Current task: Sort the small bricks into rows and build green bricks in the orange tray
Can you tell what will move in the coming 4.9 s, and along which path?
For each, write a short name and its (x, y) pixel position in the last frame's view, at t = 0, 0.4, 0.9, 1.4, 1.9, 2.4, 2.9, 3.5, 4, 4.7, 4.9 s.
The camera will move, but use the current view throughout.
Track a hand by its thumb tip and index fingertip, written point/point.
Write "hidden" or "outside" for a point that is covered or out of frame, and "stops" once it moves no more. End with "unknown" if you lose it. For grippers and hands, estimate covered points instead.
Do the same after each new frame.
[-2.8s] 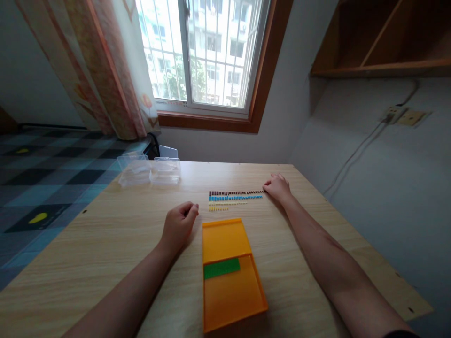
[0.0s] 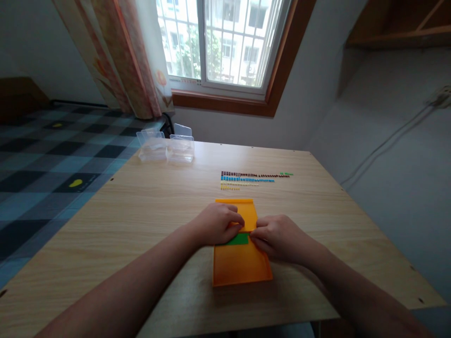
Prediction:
small green brick: hidden hidden hidden hidden hidden (277, 169) (273, 167) (249, 239) (252, 240) (249, 237) (249, 237)
left hand: (238, 227)/(241, 231) (238, 227)/(241, 231) (239, 228)/(241, 231) (239, 227)/(240, 232) (237, 209)/(236, 212) (235, 206)/(234, 209) (234, 208)/(234, 211) (236, 222)/(233, 225) (238, 224)/(234, 229) (239, 228)/(233, 233) (239, 228)/(232, 233)
right hand: (257, 238)/(261, 247) (258, 239)/(261, 246) (257, 239)/(262, 246) (263, 231)/(263, 237) (289, 169)/(285, 169) (279, 174)/(277, 173) (272, 167)/(272, 166) (256, 244)/(253, 251) (260, 237)/(256, 242) (258, 242)/(254, 247) (257, 243)/(259, 252)

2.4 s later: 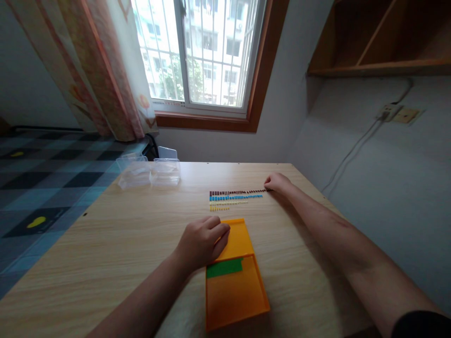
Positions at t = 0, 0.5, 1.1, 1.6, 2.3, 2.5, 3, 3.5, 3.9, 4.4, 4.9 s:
small green brick: (265, 184) (262, 183) (244, 264) (248, 265) (244, 262) stops
left hand: (227, 231)/(226, 234) (226, 233)/(226, 235) (229, 248)/(226, 251) (232, 249)/(228, 255) (232, 254)/(227, 260) (233, 254)/(226, 260) (233, 255)/(226, 260) (236, 263)/(228, 264) (244, 276)/(240, 263) (241, 269)/(240, 263) (241, 270)/(240, 264)
right hand: (267, 188)/(266, 188) (260, 182)/(260, 182) (252, 269)/(250, 277) (256, 261)/(252, 267) (254, 267)/(251, 273) (253, 268)/(256, 278) (254, 267)/(253, 275) stops

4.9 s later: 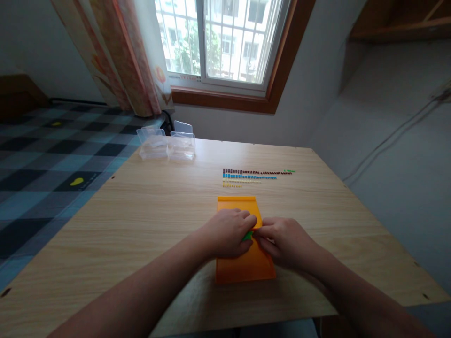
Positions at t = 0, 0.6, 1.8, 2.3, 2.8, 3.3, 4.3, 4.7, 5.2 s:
small green brick: hidden hidden (281, 169) (275, 182) (252, 238) (253, 238) (253, 239) (252, 240) hidden
left hand: (248, 240)/(248, 234) (249, 242)/(248, 233) (228, 191)/(220, 204) (235, 202)/(225, 212) (245, 225)/(233, 226) stops
right hand: (261, 240)/(259, 245) (263, 239)/(264, 247) (284, 170)/(282, 171) (275, 184)/(273, 188) (258, 241)/(262, 250) unknown

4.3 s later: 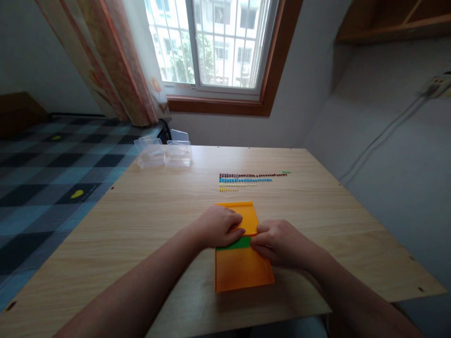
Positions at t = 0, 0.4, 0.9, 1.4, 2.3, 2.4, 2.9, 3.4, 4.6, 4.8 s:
small green brick: hidden hidden hidden hidden hidden hidden hidden (280, 170) (276, 163) (261, 231)
left hand: (241, 232)/(231, 233) (241, 232)/(231, 233) (242, 231)/(231, 232) (224, 197)/(217, 212) (209, 188)/(209, 203) (209, 187)/(208, 203) (208, 186)/(207, 202) (209, 187)/(207, 202) (217, 191)/(212, 206) (218, 191)/(213, 206)
right hand: (257, 245)/(264, 254) (257, 246)/(261, 254) (260, 243)/(259, 250) (290, 184)/(286, 183) (287, 166)/(285, 165) (285, 166)/(285, 166) (285, 167)/(284, 167) (281, 170)/(280, 170) (277, 165)/(275, 167) (265, 229)/(262, 234)

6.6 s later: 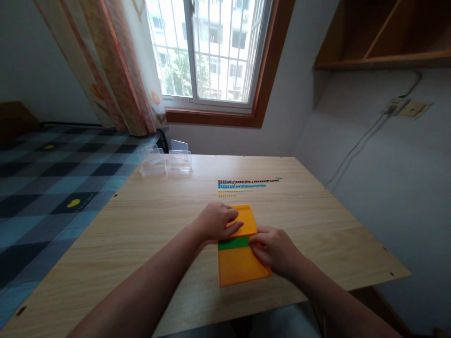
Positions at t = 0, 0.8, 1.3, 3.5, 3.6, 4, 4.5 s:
small green brick: hidden hidden hidden (281, 177) (283, 176) (286, 178) (290, 179)
right hand: (254, 244)/(252, 250) (255, 245)/(251, 249) (257, 246)/(253, 251) (285, 176)/(280, 175) (287, 176)/(283, 176) (288, 179)/(287, 179) (288, 176)/(286, 178)

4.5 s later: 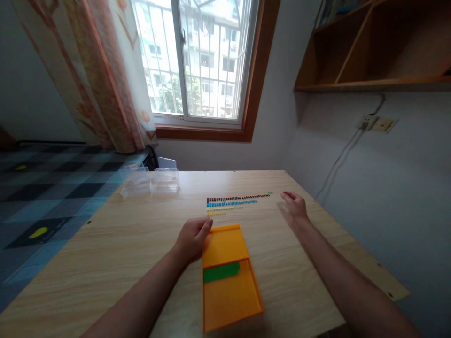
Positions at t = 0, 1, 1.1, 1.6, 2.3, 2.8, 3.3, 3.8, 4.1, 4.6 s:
small green brick: (281, 194) (242, 268) (242, 269) (242, 271) (241, 271) (242, 271) (242, 272) hidden hidden hidden
left hand: (212, 220)/(205, 235) (230, 257)/(221, 262) (230, 257)/(221, 263) (230, 258)/(221, 263) (229, 257)/(221, 263) (229, 257)/(221, 263) (230, 257)/(221, 263) (230, 257)/(221, 263) (225, 240)/(214, 252) (199, 210)/(194, 225)
right hand: (279, 192)/(278, 194) (248, 273)/(249, 277) (249, 272)/(248, 275) (252, 275)/(250, 281) (250, 275)/(248, 281) (252, 275)/(247, 282) (249, 277)/(252, 285) (252, 266)/(248, 273) (277, 207)/(273, 208) (277, 191)/(276, 190)

